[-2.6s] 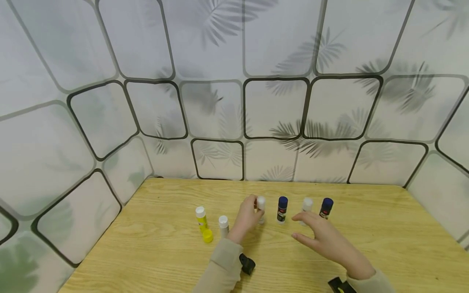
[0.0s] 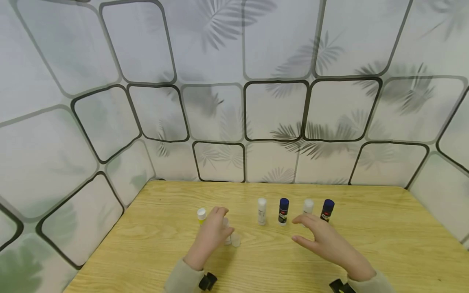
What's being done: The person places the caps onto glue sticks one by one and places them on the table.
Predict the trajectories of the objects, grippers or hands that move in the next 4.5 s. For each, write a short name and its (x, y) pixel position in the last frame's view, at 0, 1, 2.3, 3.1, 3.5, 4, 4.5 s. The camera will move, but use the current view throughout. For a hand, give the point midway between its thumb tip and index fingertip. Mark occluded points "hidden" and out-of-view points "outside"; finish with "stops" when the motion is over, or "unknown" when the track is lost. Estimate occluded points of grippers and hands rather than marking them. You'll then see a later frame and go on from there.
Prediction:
white glue stick: (227, 231) (227, 230) (227, 213) stops
left hand: (231, 220) (227, 231) (228, 215) stops
right hand: (290, 230) (289, 230) (282, 230) (238, 224) (234, 230) (235, 237) (237, 244)

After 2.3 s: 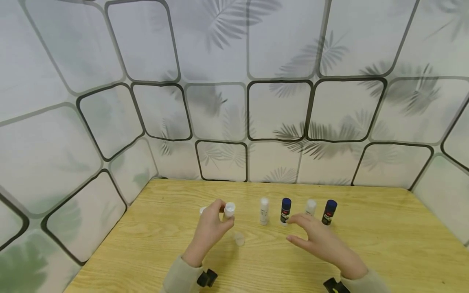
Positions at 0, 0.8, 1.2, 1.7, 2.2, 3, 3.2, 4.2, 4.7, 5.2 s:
white glue stick: (229, 212) (228, 208) (227, 208) (228, 210) (230, 211) (231, 211) (231, 212) (233, 214) (237, 216) (239, 218)
clear plastic cap: (239, 239) (239, 239) (239, 239) (239, 239) (240, 240) (240, 246) (242, 245) (251, 224) (258, 217) (256, 215)
left hand: (231, 214) (230, 208) (229, 208) (230, 210) (231, 211) (232, 212) (232, 212) (235, 214) (239, 218) (241, 220)
right hand: (285, 230) (241, 223) (236, 229) (237, 236) (238, 243) (241, 249) (242, 248) (248, 224) (252, 217) (253, 215)

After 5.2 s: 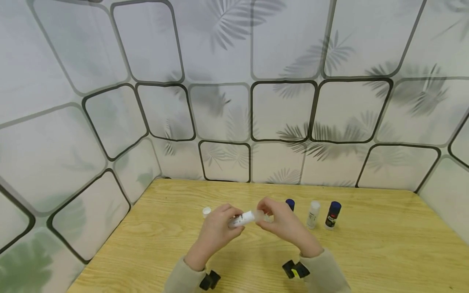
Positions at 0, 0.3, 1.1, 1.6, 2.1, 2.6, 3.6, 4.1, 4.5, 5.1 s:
white glue stick: (242, 219) (243, 220) (243, 220) (244, 220) (245, 219) (245, 219) (246, 221) (248, 225) (247, 222) (244, 206)
clear plastic cap: (259, 216) (257, 214) (256, 214) (257, 214) (258, 214) (255, 214) (253, 217) (252, 218) (251, 216) (245, 199)
left hand: (244, 221) (244, 222) (244, 222) (245, 223) (246, 222) (246, 221) (248, 223) (252, 226) (249, 224) (247, 208)
right hand: (256, 216) (256, 216) (256, 215) (255, 214) (257, 214) (255, 215) (252, 217) (251, 218) (254, 217) (282, 225)

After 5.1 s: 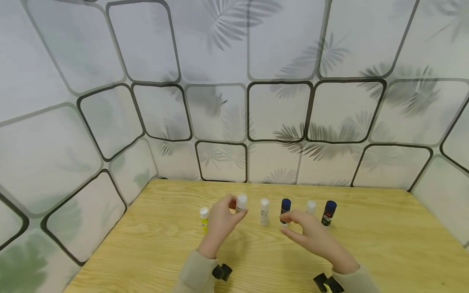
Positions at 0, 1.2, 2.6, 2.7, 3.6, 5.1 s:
left hand: (244, 208) (244, 212) (256, 218) (255, 221) (215, 208) (206, 220)

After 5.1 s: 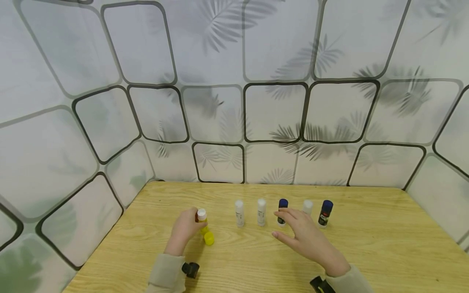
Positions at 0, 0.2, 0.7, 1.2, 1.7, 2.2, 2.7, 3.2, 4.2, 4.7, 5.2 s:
yellow glue stick: (203, 221) (202, 218) (200, 207) (200, 205) (199, 205) (200, 205) (201, 206) (205, 207) (235, 219) (248, 223) (249, 227)
yellow cap: (209, 238) (209, 238) (209, 238) (209, 238) (209, 238) (208, 237) (208, 239) (228, 233) (279, 233) (271, 226) (269, 227)
left hand: (204, 221) (203, 218) (202, 210) (203, 207) (202, 207) (201, 207) (202, 207) (207, 210) (234, 222) (247, 225) (251, 228)
right hand: (273, 223) (272, 223) (263, 225) (230, 232) (210, 235) (205, 234) (209, 240) (228, 236) (275, 236) (269, 228) (267, 230)

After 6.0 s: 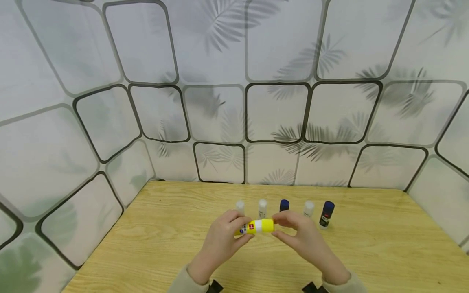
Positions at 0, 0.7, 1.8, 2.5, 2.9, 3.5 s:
yellow glue stick: (250, 228) (250, 229) (247, 227) (222, 213) stops
yellow cap: (268, 225) (267, 227) (260, 225) (222, 202) (219, 207) (220, 206)
left hand: (253, 229) (254, 232) (250, 226) (225, 208) (223, 213) (223, 213)
right hand: (270, 226) (270, 228) (265, 228) (285, 237) (295, 241) (294, 242)

